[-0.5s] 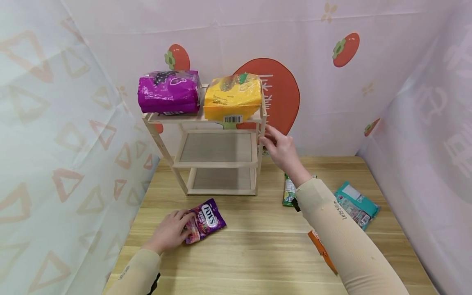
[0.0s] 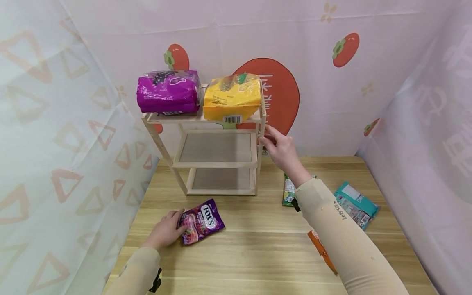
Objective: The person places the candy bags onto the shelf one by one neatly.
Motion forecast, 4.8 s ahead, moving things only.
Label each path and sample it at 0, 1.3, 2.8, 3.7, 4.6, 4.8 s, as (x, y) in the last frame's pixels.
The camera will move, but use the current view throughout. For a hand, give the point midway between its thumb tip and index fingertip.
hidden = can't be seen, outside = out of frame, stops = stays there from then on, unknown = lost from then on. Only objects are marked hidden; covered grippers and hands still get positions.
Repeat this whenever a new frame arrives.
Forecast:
purple Fox's berries candy bag: (201, 221) (198, 224) (197, 218) (197, 203) (192, 185) (192, 183)
left hand: (181, 219) (179, 232) (185, 215) (181, 200) (172, 187) (172, 185)

